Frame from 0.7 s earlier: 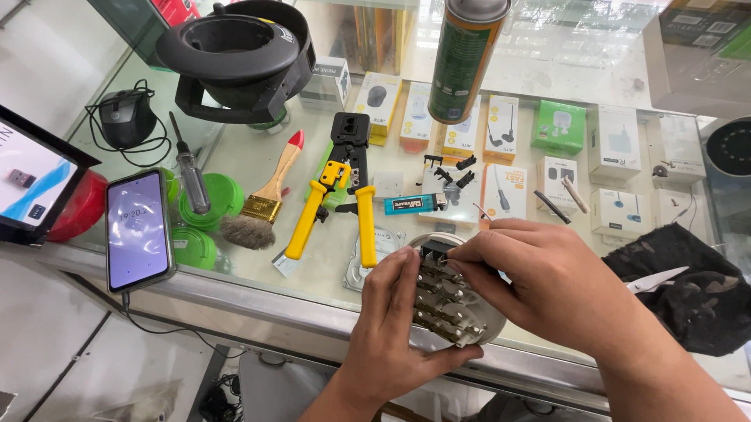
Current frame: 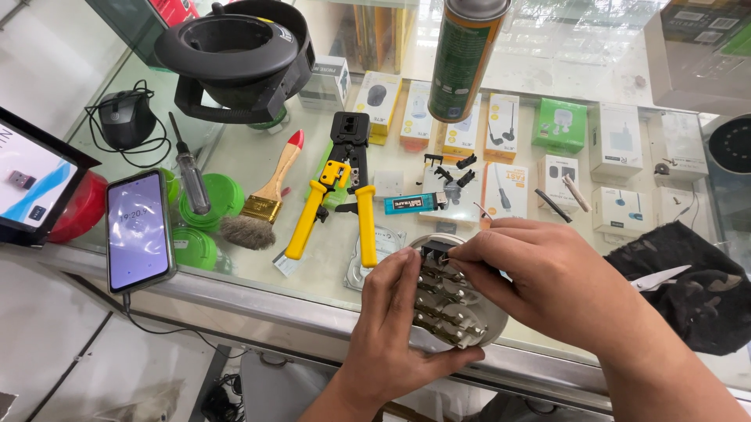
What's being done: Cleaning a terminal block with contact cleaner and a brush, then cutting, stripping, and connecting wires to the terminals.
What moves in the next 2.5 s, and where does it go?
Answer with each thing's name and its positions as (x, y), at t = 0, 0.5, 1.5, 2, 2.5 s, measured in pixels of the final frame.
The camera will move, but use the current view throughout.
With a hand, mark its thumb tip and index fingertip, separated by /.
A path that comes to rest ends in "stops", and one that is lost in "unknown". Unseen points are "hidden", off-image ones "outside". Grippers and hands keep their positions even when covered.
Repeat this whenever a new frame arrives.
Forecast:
round metal housing with terminal block: (453, 298) (446, 285) (448, 285) (457, 274) (516, 293)
left hand: (483, 353)/(415, 256) (484, 332)/(419, 251) (477, 316)/(427, 238) unknown
right hand: (459, 268)/(461, 264) (454, 256)/(474, 259) (453, 238)/(459, 235) (454, 221)/(455, 227) (533, 184)/(521, 168)

